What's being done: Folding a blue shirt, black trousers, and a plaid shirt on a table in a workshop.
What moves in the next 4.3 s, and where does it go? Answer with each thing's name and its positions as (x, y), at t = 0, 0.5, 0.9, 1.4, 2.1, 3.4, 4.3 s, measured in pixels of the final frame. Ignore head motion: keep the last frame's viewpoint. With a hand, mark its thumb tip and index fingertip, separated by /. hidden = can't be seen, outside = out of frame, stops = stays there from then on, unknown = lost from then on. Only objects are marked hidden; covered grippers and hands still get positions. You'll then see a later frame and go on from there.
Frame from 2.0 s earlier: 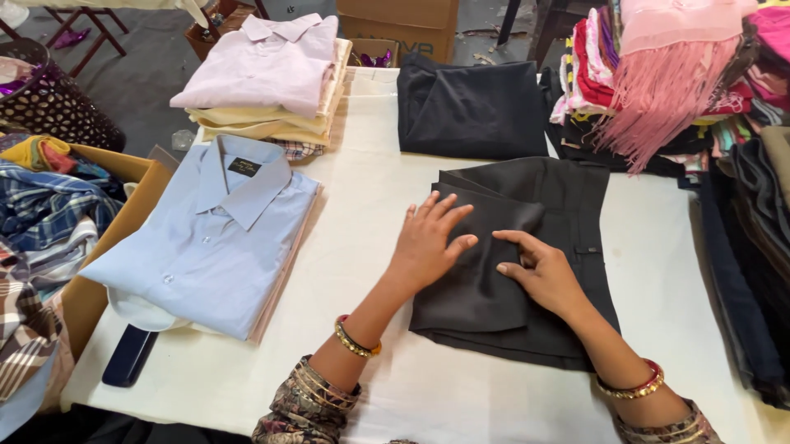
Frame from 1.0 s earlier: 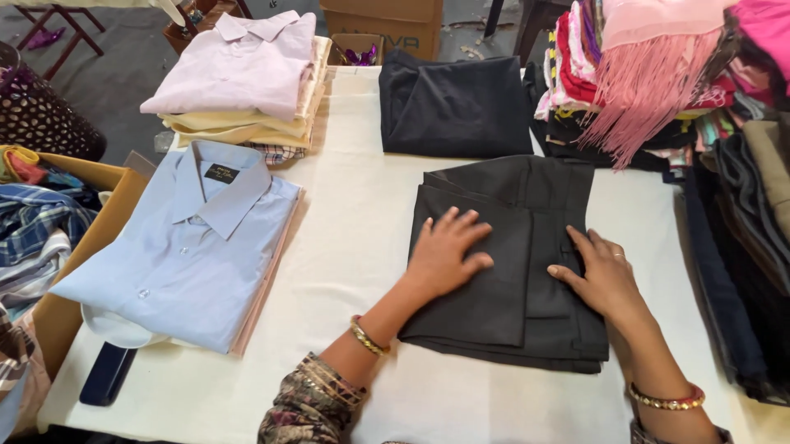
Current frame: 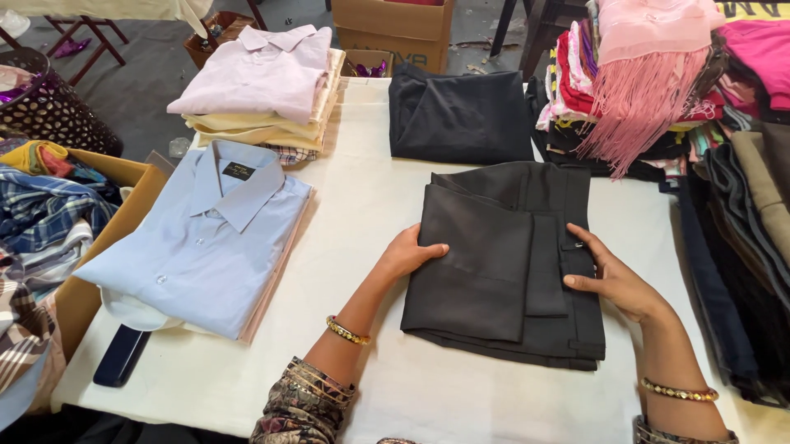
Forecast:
black trousers: (509, 264) (505, 264) (501, 252) (460, 268) (468, 269) (468, 255) (470, 242)
left hand: (446, 248)/(435, 234) (450, 202)/(442, 197) (422, 212)/(419, 198) (363, 316)/(343, 288) (445, 247)/(435, 234) (448, 244)/(447, 210) (454, 218)/(432, 166)
right hand: (565, 283)/(566, 228) (570, 313)/(568, 242) (573, 283)/(571, 212) (536, 243)/(531, 208) (519, 284)/(520, 255) (533, 126)/(549, 87) (566, 77)/(586, 39)

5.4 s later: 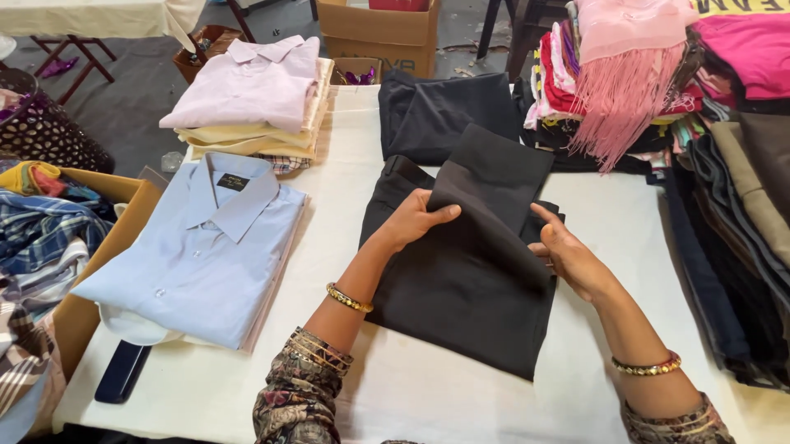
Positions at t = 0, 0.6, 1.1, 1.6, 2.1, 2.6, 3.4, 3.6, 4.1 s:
black trousers: (467, 259) (465, 253) (473, 256) (464, 287) (464, 251) (466, 246) (457, 243) (458, 247) (462, 250)
left hand: (459, 212)/(462, 217) (454, 216)/(459, 214) (415, 296)/(420, 284) (387, 398)/(364, 368) (437, 193)/(406, 202) (442, 182)/(420, 187) (510, 304)/(515, 260) (467, 265)/(464, 224) (393, 210)/(364, 182)
right hand: (547, 228)/(538, 210) (536, 264)/(529, 228) (563, 330)/(566, 322) (595, 391)/(613, 365) (516, 203)/(519, 188) (523, 203)/(527, 186) (506, 207)/(509, 188) (514, 209)/(533, 186) (538, 244)/(577, 204)

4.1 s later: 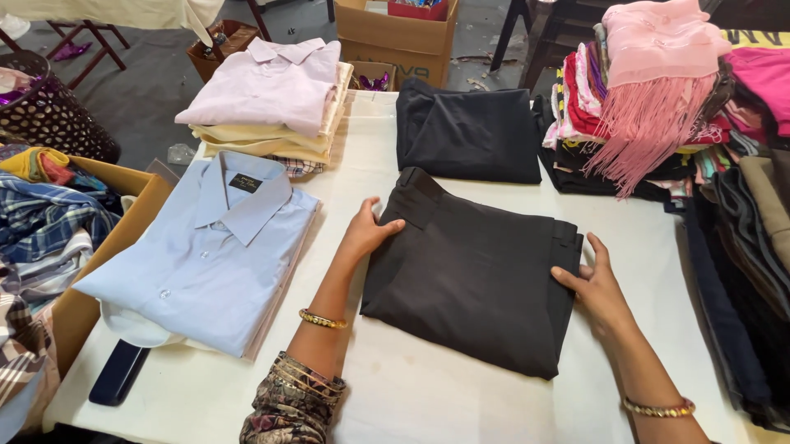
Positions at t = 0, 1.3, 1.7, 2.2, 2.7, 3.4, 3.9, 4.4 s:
black trousers: (473, 271) (467, 104) (466, 109) (472, 116) stops
left hand: (404, 226)/(376, 195) (408, 100)/(387, 71) (400, 113)/(382, 104) (472, 148)/(466, 123) (438, 135)/(434, 116) (532, 316)/(551, 328) unknown
right hand: (552, 272)/(593, 234) (524, 123)/(541, 78) (529, 116)/(531, 98) (493, 131)/(501, 119) (490, 136)/(498, 119) (507, 142)/(515, 123) (491, 229)/(485, 211) (491, 234)/(478, 219)

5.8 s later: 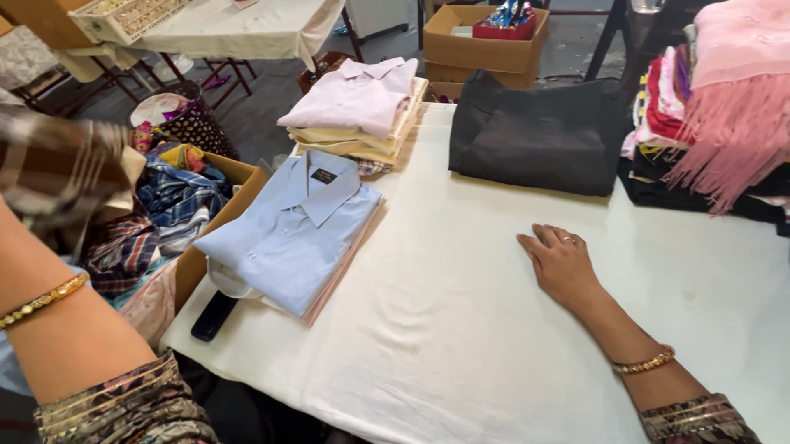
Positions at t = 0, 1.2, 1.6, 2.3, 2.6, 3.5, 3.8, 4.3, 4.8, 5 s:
brown plaid shirt: (62, 173) (459, 250) (510, 224) (522, 226) (514, 233) (497, 223) (507, 236) (529, 248) (551, 263) (551, 262)
left hand: (41, 99)/(49, 100) (412, 201)/(393, 176) (431, 199)/(404, 172) (431, 173)/(435, 172) (405, 248)/(399, 231) (333, 180)/(343, 171) (398, 195)/(402, 193) (443, 207)/(448, 199) (478, 218)/(496, 209) (499, 200)/(512, 189)
right hand: (531, 253)/(522, 237) (593, 257)/(562, 225) (643, 304)/(616, 263) (686, 221)/(707, 209) (649, 207)/(686, 177) (741, 243)/(732, 229) (615, 265)/(642, 215) (647, 351)/(629, 335) (552, 306)/(549, 267) (549, 302)/(569, 235)

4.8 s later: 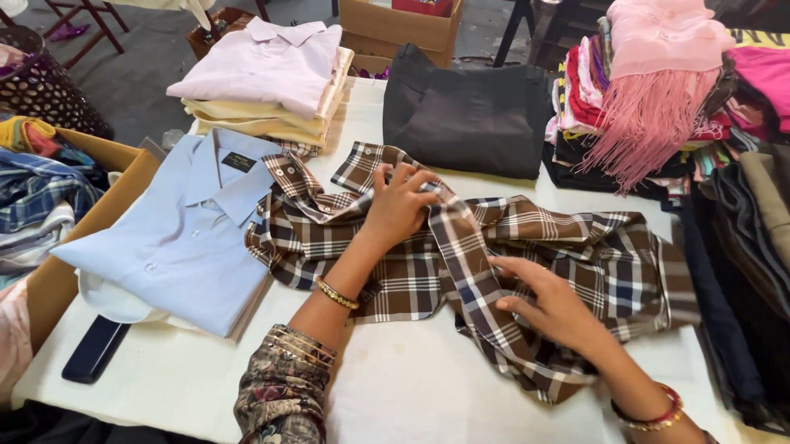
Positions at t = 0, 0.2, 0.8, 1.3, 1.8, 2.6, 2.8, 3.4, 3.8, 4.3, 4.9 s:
brown plaid shirt: (494, 259) (497, 260) (504, 280) (507, 265) (509, 243) (500, 251) (500, 235) (490, 228) (487, 228) (481, 229) (468, 225)
left hand: (421, 214)/(439, 204) (445, 198)/(459, 186) (399, 265)/(420, 205) (340, 155)/(348, 146) (382, 102)/(362, 64) (367, 219)/(364, 210) (355, 160)/(355, 159) (328, 186)/(323, 162) (313, 187)/(315, 162) (265, 206)/(268, 185) (253, 254)/(261, 233)
right hand: (499, 304)/(494, 264) (496, 301)/(513, 233) (584, 310)/(562, 268) (639, 210)/(639, 213) (608, 173)/(638, 145) (584, 171)/(586, 166) (618, 146)/(624, 147) (578, 240)/(582, 210) (532, 407)/(502, 349) (571, 391)/(511, 346) (613, 348)/(605, 340)

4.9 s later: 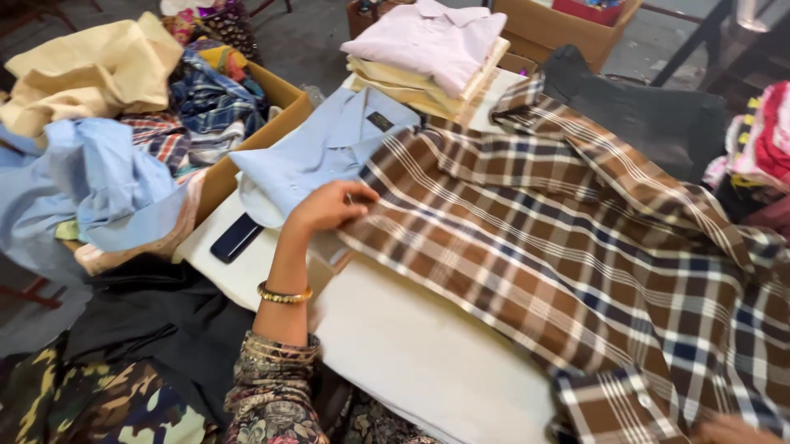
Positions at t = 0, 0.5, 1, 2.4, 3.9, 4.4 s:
brown plaid shirt: (586, 241) (544, 217) (569, 188) (602, 209) stops
folded shirt stack with light blue shirt on top: (315, 158) (315, 158) (339, 173) (338, 171) (423, 21) (419, 10)
left hand: (362, 210)/(373, 194) (281, 181)/(260, 160) (305, 159)/(297, 165) (309, 160)/(308, 172) (377, 32)/(373, 17) (400, 27)/outside
right hand: (700, 429)/(693, 416) (407, 345)/(390, 314) (491, 189)/(523, 171) (372, 207)/(386, 197) (461, 58)/(475, 51) (434, 81)/(458, 28)

